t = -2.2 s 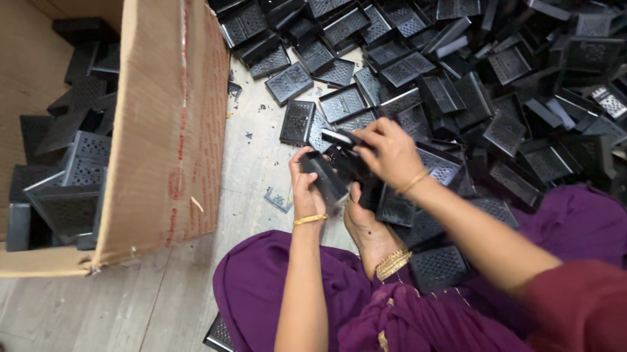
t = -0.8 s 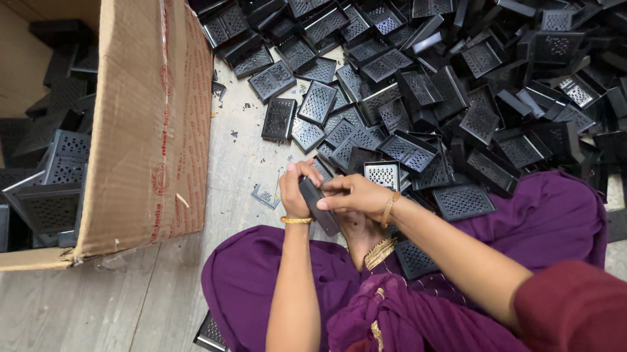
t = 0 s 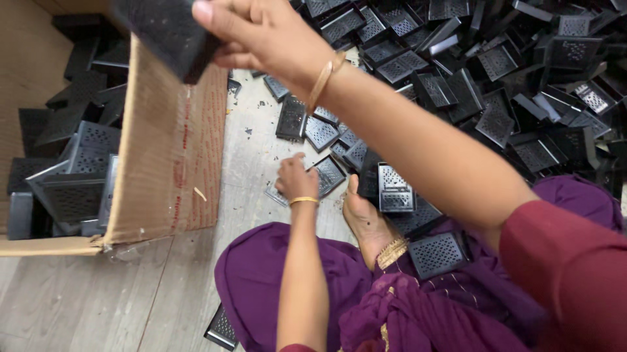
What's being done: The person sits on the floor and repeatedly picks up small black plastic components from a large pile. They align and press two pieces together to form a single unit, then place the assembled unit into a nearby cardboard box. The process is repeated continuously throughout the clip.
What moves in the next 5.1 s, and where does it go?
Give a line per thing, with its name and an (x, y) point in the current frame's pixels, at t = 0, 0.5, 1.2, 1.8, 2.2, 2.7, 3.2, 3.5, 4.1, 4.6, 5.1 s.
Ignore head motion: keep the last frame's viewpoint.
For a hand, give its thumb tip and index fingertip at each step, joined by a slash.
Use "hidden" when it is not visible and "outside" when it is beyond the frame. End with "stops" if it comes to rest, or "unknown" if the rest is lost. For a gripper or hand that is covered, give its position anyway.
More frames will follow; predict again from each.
black perforated plastic case half: (327, 176) (310, 165) (312, 165) (324, 180) (323, 203) (322, 183) hidden hidden hidden hidden hidden
black perforated plastic cover: hidden hidden (321, 161) (329, 178) (327, 202) (325, 182) hidden hidden hidden hidden hidden
black perforated plastic case: (252, 97) (252, 97) (252, 97) (252, 97) (252, 97) (252, 97) (252, 97) (237, 88) (195, 61) (87, 110) hidden
left hand: (310, 170)/(300, 156) (303, 167)/(294, 143) (288, 154)/(304, 138) (302, 160)/(322, 145) (294, 163)/(318, 180) (303, 158)/(298, 162) (77, 106)/(60, 106) (256, 84)/(244, 64) (227, 125)/(207, 99) (201, 143)/(193, 124) (298, 162)/(295, 152)
right hand: (223, 16)/(215, 26) (341, 115)/(310, 96) (308, 174)/(321, 155) (323, 186)/(328, 177) (323, 205)/(323, 203) (326, 203)/(328, 179) (328, 213)/(323, 198) (337, 220)/(333, 210) (330, 215)/(334, 210) (327, 205)/(329, 200) (332, 160)/(340, 122)

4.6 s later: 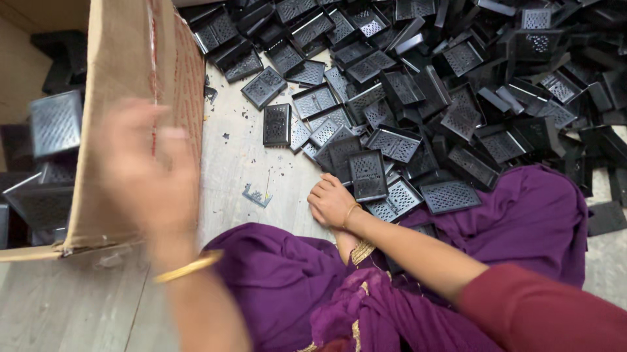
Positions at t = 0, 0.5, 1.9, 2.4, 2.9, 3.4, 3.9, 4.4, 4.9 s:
black perforated plastic case half: hidden hidden (286, 170) (289, 169) (285, 169) (308, 175) (310, 171) (313, 173) (307, 179)
black perforated plastic cover: hidden hidden hidden hidden (332, 131) (318, 156) (315, 166) (318, 170) (310, 178)
left hand: (173, 150)/(162, 133) (282, 165)/(278, 154) (257, 157)/(271, 145) (263, 157)/(275, 144) (260, 155)/(275, 143) (281, 152)/(303, 139) (277, 151)/(301, 132) (283, 151)/(308, 135) (281, 154)/(292, 165)
right hand: (312, 205)/(314, 200) (316, 161)/(321, 123) (316, 93)/(318, 87) (306, 106)/(314, 62) (344, 129)/(343, 123) (315, 176)/(328, 148) (314, 192)/(325, 158) (316, 187)/(322, 155) (310, 196)/(312, 180)

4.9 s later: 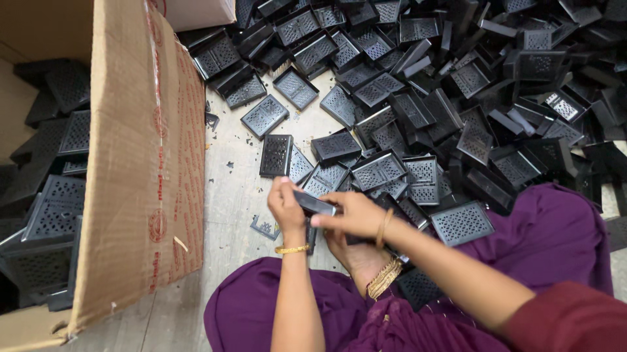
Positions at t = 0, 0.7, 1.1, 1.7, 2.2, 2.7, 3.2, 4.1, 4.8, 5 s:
black perforated plastic case half: (313, 203) (160, 203) (37, 203) (41, 200) stops
black perforated plastic cover: (316, 202) (166, 207) (45, 211) (57, 213) stops
black perforated plastic case half: hidden (299, 229) (299, 229) (299, 229) (305, 214) (311, 202) (296, 199) (319, 200) (324, 202) (325, 193)
black perforated plastic cover: hidden hidden hidden hidden hidden hidden (369, 123) (329, 191) (329, 199) (329, 190)
right hand: (318, 222)/(318, 204) (355, 190)/(348, 175) (344, 110)/(343, 99) (365, 161)/(369, 148) (286, 244)/(266, 228) (371, 116)/(334, 87) (377, 139)/(377, 128) (316, 218)/(334, 180) (316, 218)/(327, 182) (321, 215)/(325, 177)

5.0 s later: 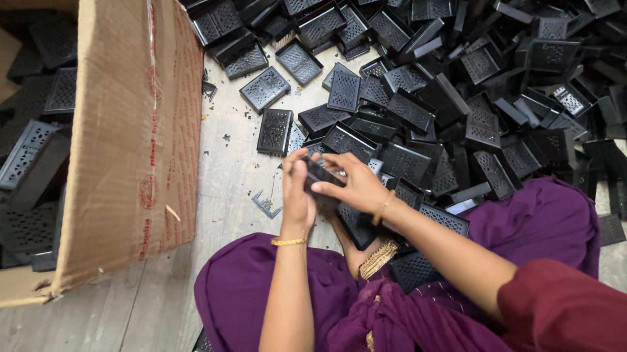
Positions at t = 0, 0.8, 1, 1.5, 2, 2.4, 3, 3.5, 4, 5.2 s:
black perforated plastic case half: (322, 174) (265, 152) (71, 153) hidden hidden hidden hidden hidden hidden hidden
black perforated plastic cover: (326, 171) (268, 148) (74, 150) hidden hidden hidden hidden hidden hidden hidden
black perforated plastic case half: hidden hidden hidden hidden hidden (303, 168) (311, 187) (308, 174) (312, 177) (317, 180)
black perforated plastic cover: hidden hidden hidden hidden hidden (360, 161) (330, 178) (317, 164) (319, 171) (323, 176)
left hand: (291, 164)/(300, 153) (256, 168)/(275, 147) (268, 164)/(277, 147) (273, 165)/(290, 155) (291, 163)/(294, 157) (301, 187)/(280, 172) (312, 193)/(307, 153) (284, 158)/(293, 146) (285, 158)/(306, 142) (296, 161)/(315, 142)
right hand: (317, 196)/(323, 157) (298, 170)/(286, 143) (158, 168)/(97, 151) (367, 110)/(332, 74) (366, 132)/(349, 126) (371, 144)/(360, 138) (329, 155)/(324, 141) (316, 178)/(323, 144) (314, 191)/(315, 170) (320, 195)/(318, 174)

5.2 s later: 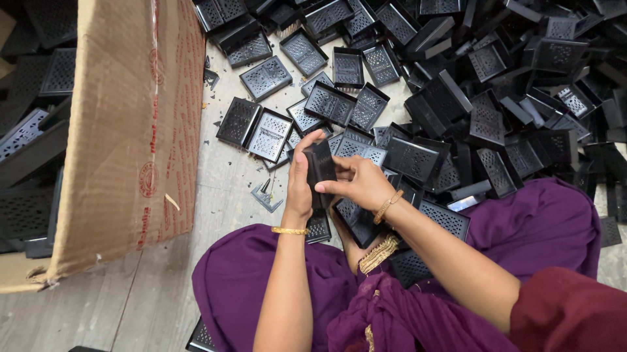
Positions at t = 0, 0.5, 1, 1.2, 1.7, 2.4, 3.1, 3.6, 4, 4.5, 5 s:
black perforated plastic case half: (318, 174) (319, 175) (305, 179) (304, 182) (276, 102) hidden hidden hidden hidden hidden hidden
black perforated plastic cover: (324, 170) (324, 173) (308, 177) (307, 181) (278, 100) hidden hidden hidden hidden hidden hidden
black perforated plastic case half: (268, 135) (268, 135) (268, 135) (268, 135) (268, 135) (278, 144) (308, 166) (314, 170) (314, 159) outside hidden
black perforated plastic cover: hidden hidden hidden hidden hidden hidden (324, 151) (320, 156) (319, 151) (8, 83) hidden
left hand: (297, 154)/(317, 135) (306, 154)/(316, 143) (279, 159)/(289, 157) (279, 166)/(291, 163) (271, 152)/(263, 142) (293, 148)/(269, 139) (321, 172)/(299, 128) (306, 163)/(298, 135) (285, 154)/(290, 137) (92, 140)/outside (82, 120)/(36, 105)
right hand: (321, 189)/(319, 168) (324, 185)/(324, 165) (325, 206)/(324, 179) (321, 204)/(319, 180) (311, 131)/(307, 101) (308, 119)/(276, 76) (334, 175)/(308, 130) (324, 182)/(308, 129) (335, 160)/(321, 140) (330, 191)/(322, 175) (328, 187)/(323, 177)

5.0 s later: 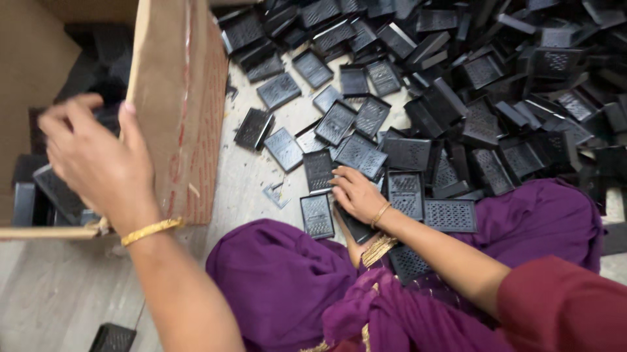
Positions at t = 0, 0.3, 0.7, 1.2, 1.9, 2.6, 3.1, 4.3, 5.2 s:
left hand: (130, 123)/(98, 111) (130, 141)/(118, 130) (376, 236)/(363, 184) (365, 184)/(356, 148) (376, 224)/(379, 205) (367, 200)/(370, 197) (393, 211)/(373, 189) (393, 197)/(372, 182) (409, 125)/(404, 116)
right hand: (337, 190)/(333, 181) (400, 155)/(400, 141) (516, 140)/(551, 136) (469, 144)/(488, 119) (480, 234)/(474, 215) (499, 180)/(503, 162) (453, 196)/(464, 180) (430, 199)/(428, 189) (491, 120)/(503, 101)

